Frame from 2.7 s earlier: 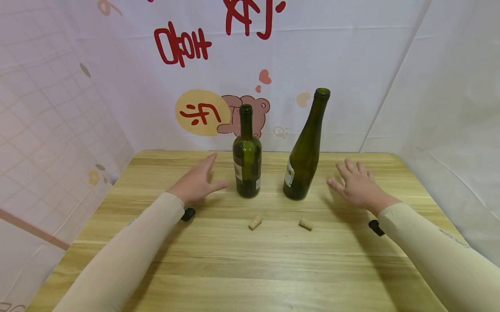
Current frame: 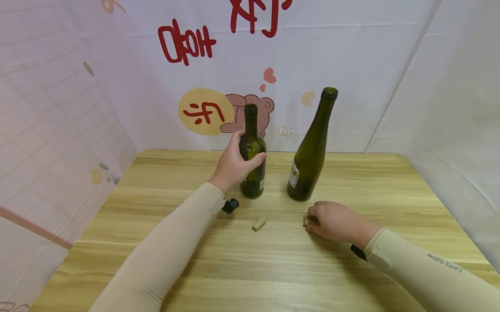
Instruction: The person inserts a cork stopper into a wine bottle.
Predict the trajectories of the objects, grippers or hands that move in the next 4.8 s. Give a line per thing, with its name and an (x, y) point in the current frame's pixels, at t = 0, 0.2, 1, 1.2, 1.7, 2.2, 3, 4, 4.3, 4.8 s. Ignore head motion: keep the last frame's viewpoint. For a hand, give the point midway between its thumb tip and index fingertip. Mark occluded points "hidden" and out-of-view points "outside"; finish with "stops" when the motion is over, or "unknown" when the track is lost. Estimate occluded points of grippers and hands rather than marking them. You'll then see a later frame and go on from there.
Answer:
tan cork stopper: (306, 222) (305, 221) (302, 206) (298, 201) (290, 185) (287, 178) (281, 164) (272, 130) (269, 119) (267, 106)
right hand: (311, 228) (311, 227) (305, 213) (301, 208) (292, 191) (288, 184) (281, 170) (272, 136) (270, 126) (266, 113)

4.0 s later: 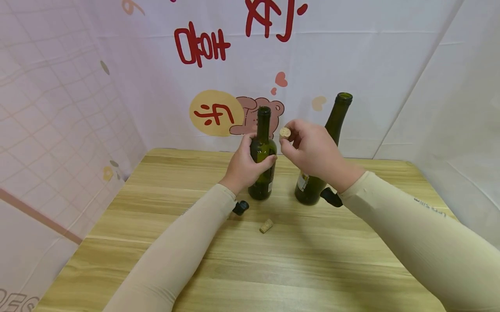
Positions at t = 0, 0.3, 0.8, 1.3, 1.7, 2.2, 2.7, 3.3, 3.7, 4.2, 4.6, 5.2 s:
tan cork stopper: (285, 133) (283, 122) (281, 110) (278, 101) (270, 99) (267, 100) stops
right hand: (286, 139) (283, 129) (280, 116) (277, 107) (269, 103) (267, 106) (266, 106) (262, 108) stops

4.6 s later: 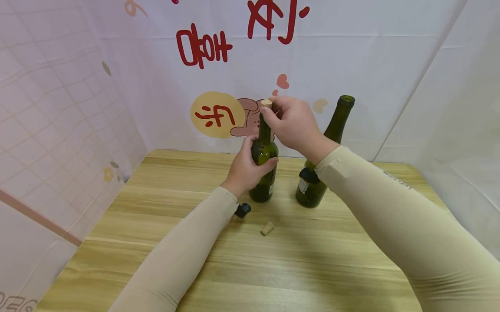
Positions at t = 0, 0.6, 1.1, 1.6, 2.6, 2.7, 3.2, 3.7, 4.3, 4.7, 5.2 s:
right hand: (262, 113) (262, 112) (261, 110) (274, 106) (302, 127) (305, 128) (331, 135) (338, 128) (323, 142) stops

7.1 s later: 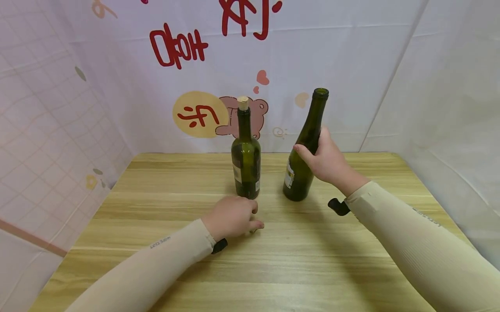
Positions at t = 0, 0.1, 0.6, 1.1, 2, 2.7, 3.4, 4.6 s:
tan cork stopper: hidden hidden hidden hidden hidden (263, 196) (274, 176) (287, 139)
left hand: (259, 223) (259, 226) (257, 228) (258, 225) (261, 215) (267, 200) (277, 178) (289, 141)

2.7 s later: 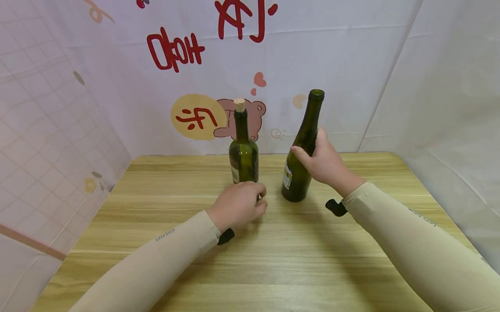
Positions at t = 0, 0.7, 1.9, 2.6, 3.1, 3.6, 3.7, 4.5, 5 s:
tan cork stopper: (260, 198) (271, 178) (283, 141) (290, 118) (297, 98) (305, 80) (307, 78) (319, 76) (320, 80)
left hand: (265, 202) (274, 180) (285, 143) (292, 121) (300, 101) (308, 83) (309, 80) (322, 78) (323, 82)

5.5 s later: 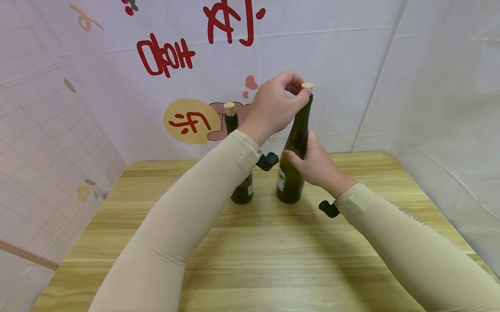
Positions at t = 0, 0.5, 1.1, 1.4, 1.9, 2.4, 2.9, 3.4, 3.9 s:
left hand: (310, 89) (309, 91) (308, 92) (307, 92) (308, 92) (305, 94) (279, 127) (266, 145) (256, 172)

